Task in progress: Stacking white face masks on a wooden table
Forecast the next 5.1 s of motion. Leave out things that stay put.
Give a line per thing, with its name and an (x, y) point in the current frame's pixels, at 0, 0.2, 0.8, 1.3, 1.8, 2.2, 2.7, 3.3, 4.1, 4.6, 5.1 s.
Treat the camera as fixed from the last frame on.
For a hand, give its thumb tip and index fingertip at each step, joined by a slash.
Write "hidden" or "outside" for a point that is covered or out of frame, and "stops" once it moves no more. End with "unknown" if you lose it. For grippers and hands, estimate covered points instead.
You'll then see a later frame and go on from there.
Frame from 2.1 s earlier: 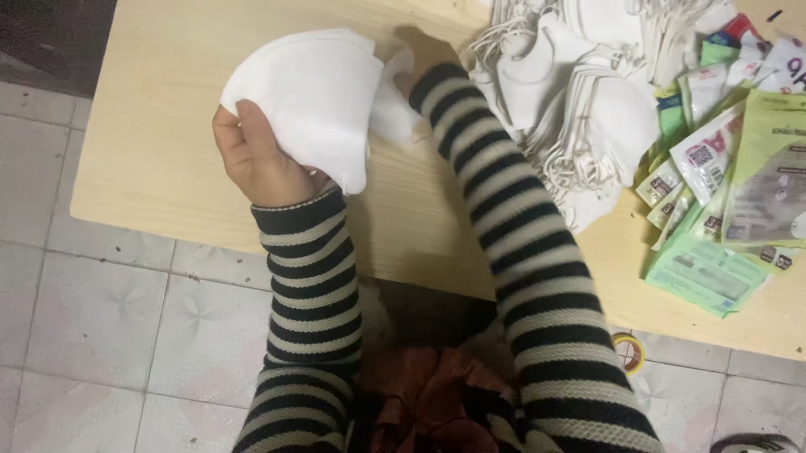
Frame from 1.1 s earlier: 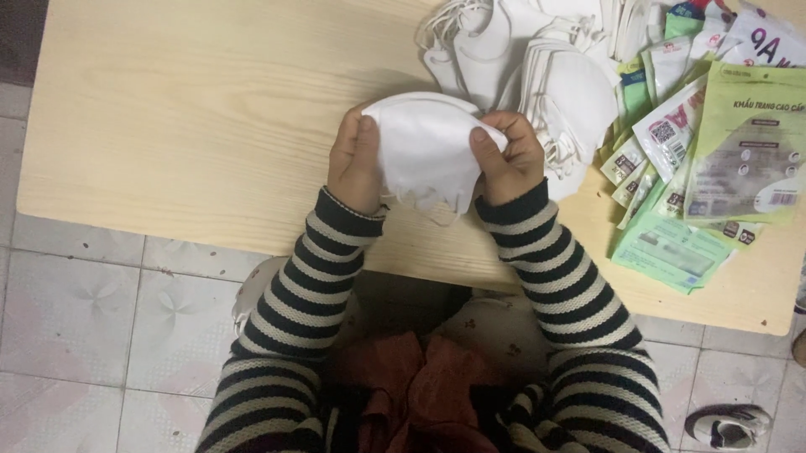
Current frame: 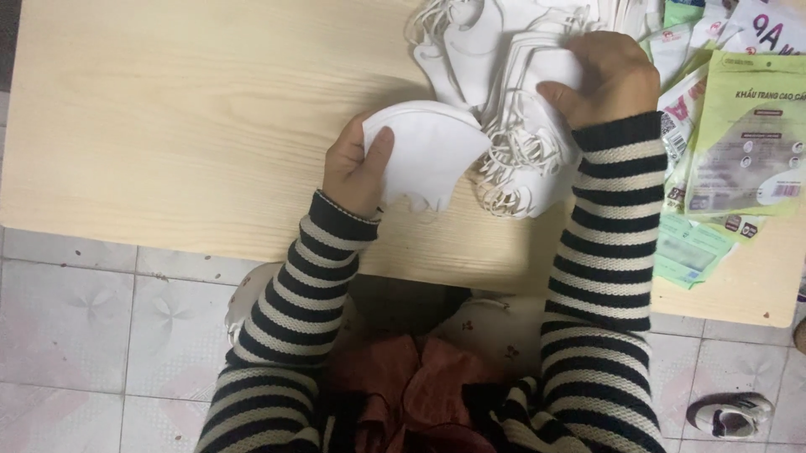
stack of white face masks: (424, 150) (423, 147) (410, 150) (430, 148) (428, 147) (419, 140) (402, 143) (416, 165) (419, 168) (433, 156) (429, 151)
white face mask: (554, 86) (553, 95) (424, 183) hidden hidden hidden hidden hidden hidden hidden hidden
white face mask: hidden hidden (564, 95) (564, 95) (555, 97) (558, 112) (441, 172) (420, 179) (425, 185) hidden hidden
left hand: (385, 131)/(394, 111) (383, 127)/(391, 110) (389, 124)/(407, 112) (393, 130)/(400, 115) (391, 127)/(399, 109) (386, 126)/(395, 112) (392, 127)/(402, 111) (394, 122)/(415, 118) (389, 125)/(414, 129) (405, 134)/(418, 121) (400, 133)/(407, 114)
right hand: (544, 86)/(567, 42) (574, 59)/(577, 48) (411, 144)/(412, 126) (546, 75)/(587, 30) (536, 104)/(572, 57) (555, 96)/(590, 82) (429, 154)/(421, 109) (417, 133)/(414, 125) (420, 154)/(421, 132) (538, 98)/(563, 48) (546, 88)/(577, 72)

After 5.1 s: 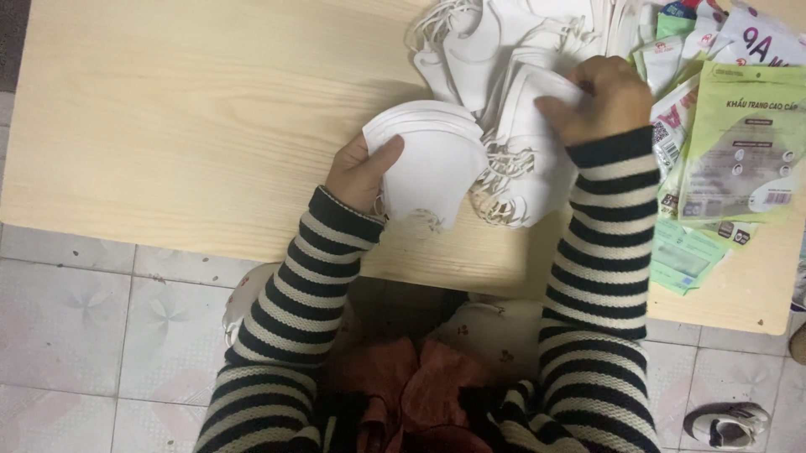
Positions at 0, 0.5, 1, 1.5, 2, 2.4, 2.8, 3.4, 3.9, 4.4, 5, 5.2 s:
stack of white face masks: (428, 156) (410, 139) (417, 162) (399, 137) (426, 163) (431, 159) (417, 148) (420, 166) (429, 169) (417, 157) (425, 162) (425, 163)
white face mask: (542, 107) (445, 181) (423, 183) (450, 170) (428, 182) hidden hidden hidden hidden hidden hidden hidden
white face mask: hidden (542, 87) (542, 87) (542, 87) (542, 87) (534, 93) (536, 95) (436, 184) hidden hidden hidden hidden
white face mask: hidden hidden hidden hidden hidden hidden hidden (550, 95) (535, 94) (533, 105) (433, 178) (431, 174)
left hand: (401, 138)/(408, 120) (395, 129)/(402, 120) (401, 134)/(411, 129) (372, 120)/(383, 119) (407, 153)/(396, 115) (408, 152)/(422, 151) (395, 143)/(406, 134) (405, 153)/(410, 153) (404, 146)/(401, 172) (395, 140)/(401, 160) (410, 143)/(420, 147) (402, 144)/(411, 147)
right hand: (543, 98)/(572, 83) (445, 175)/(449, 138) (426, 169)/(432, 143) (470, 139)/(480, 123) (467, 108)/(479, 104) (520, 112)/(563, 59) (545, 86)/(564, 82) (413, 169)/(426, 149) (519, 113)/(559, 61) (531, 100)/(541, 88) (423, 168)/(436, 152) (464, 113)/(482, 87)

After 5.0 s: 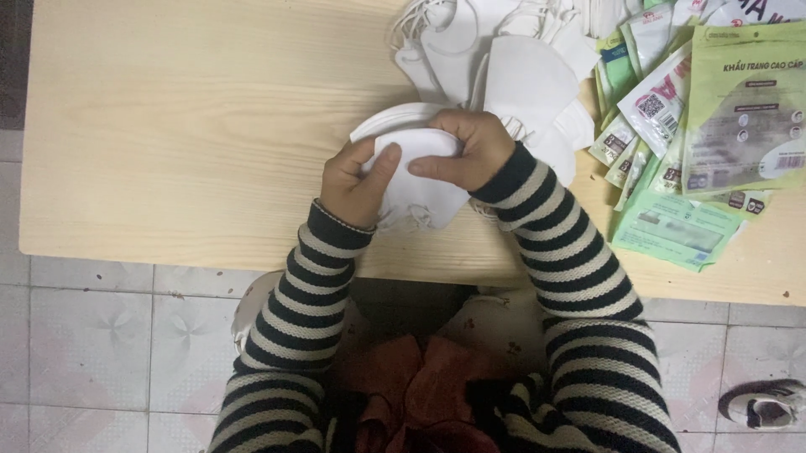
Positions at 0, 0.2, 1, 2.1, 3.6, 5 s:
stack of white face masks: (412, 159) (412, 160) (415, 162) (407, 151) (425, 168) (433, 178)
white face mask: (529, 78) (529, 78) (516, 79) (425, 179) hidden hidden
white face mask: hidden hidden hidden hidden (531, 162) (445, 199)
left hand: (393, 141)/(405, 144) (387, 143)/(398, 145) (390, 144)/(400, 144) (386, 139)/(406, 149) (397, 139)/(401, 139) (420, 161)/(424, 147)
right hand: (411, 165)/(423, 148) (446, 106)/(462, 78) (514, 80)/(535, 61) (412, 159)/(419, 147) (536, 149)/(548, 115) (448, 170)/(455, 156)

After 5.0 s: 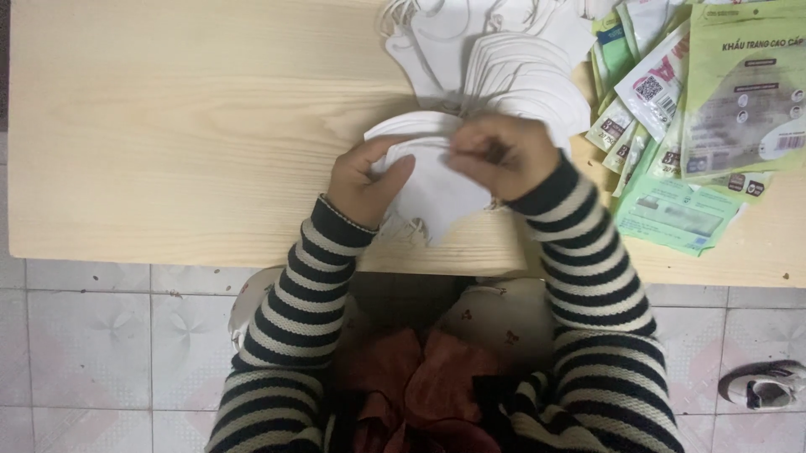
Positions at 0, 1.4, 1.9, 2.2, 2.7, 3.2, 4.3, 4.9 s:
white face mask: hidden hidden hidden (518, 160) (515, 163) (524, 147) (439, 199) (438, 200)
left hand: (411, 153)/(415, 139) (407, 148)/(418, 138) (417, 159)/(418, 139) (407, 154)/(411, 136) (408, 152)/(411, 132) (401, 150)/(406, 132) (411, 144)/(424, 136) (391, 135)/(405, 130)
right hand: (441, 162)/(447, 147) (423, 158)/(426, 155) (448, 144)/(449, 135) (522, 141)/(534, 128) (522, 141)/(526, 127) (567, 130)/(568, 133) (437, 151)/(435, 149) (443, 162)/(445, 156)

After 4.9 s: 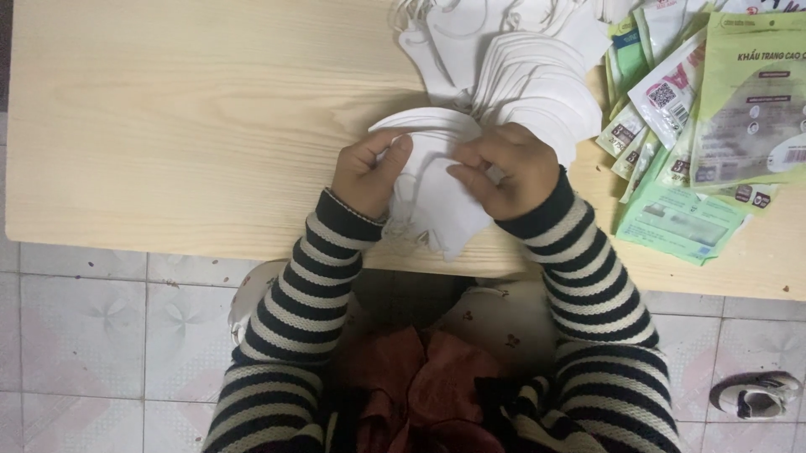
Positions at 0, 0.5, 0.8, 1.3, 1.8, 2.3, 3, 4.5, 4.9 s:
stack of white face masks: (428, 176) (439, 187) (430, 160) (417, 149) (428, 162) (417, 160) (306, 91) (409, 137) (406, 135)
white face mask: hidden hidden (525, 163) (511, 163) (472, 206) (419, 163) hidden hidden hidden
left hand: (403, 134)/(417, 129) (437, 167)/(436, 147) (409, 141)/(409, 121) (410, 131)/(404, 118) (414, 146)/(417, 130) (405, 145)/(403, 114) (257, 89)/(261, 65) (373, 121)/(384, 111) (372, 119)/(385, 110)
right hand: (454, 163)/(457, 158) (458, 155)/(460, 146) (527, 145)/(542, 121) (532, 139)/(541, 128) (471, 180)/(473, 177) (432, 127)/(439, 119) (376, 160)/(382, 74) (503, 91)/(538, 45) (509, 77)/(540, 69)

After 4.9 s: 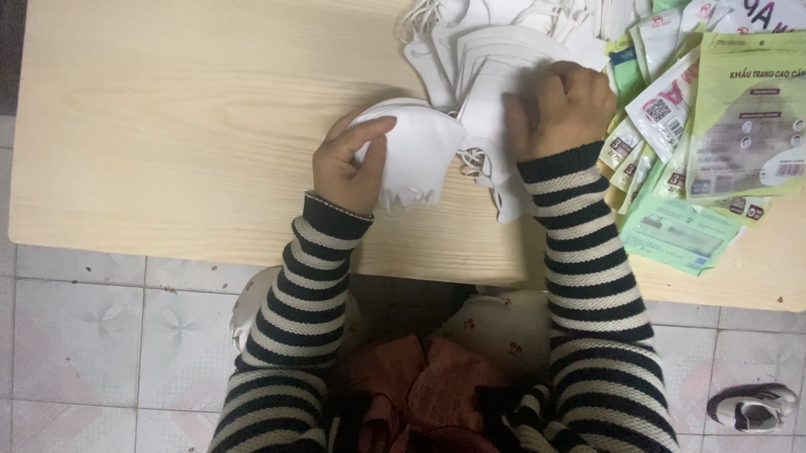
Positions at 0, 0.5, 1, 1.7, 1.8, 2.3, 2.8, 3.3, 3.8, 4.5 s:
stack of white face masks: (411, 148) (414, 152) (416, 152) (406, 142) (405, 138) (409, 153) (420, 181) (424, 193) stops
white face mask: (494, 107) (492, 108) (493, 107) (510, 108) (504, 114) (437, 187) (427, 191) (429, 203) (428, 197) (433, 194)
left hand: (377, 133)/(391, 125) (383, 138)/(395, 125) (385, 138)/(397, 127) (383, 135)/(388, 122) (380, 134)/(383, 119) (380, 124)/(405, 131) (394, 137)/(411, 143) (404, 146)/(418, 156) (399, 140)/(412, 152) (415, 149)/(420, 153)
right hand: (510, 95)/(540, 87) (508, 104)/(530, 84) (518, 106)/(532, 90) (541, 91)/(551, 91) (525, 97)/(541, 98) (443, 167)/(447, 139) (424, 159)/(433, 135) (430, 166)/(433, 157) (446, 157)/(448, 156) (439, 151)/(445, 144)

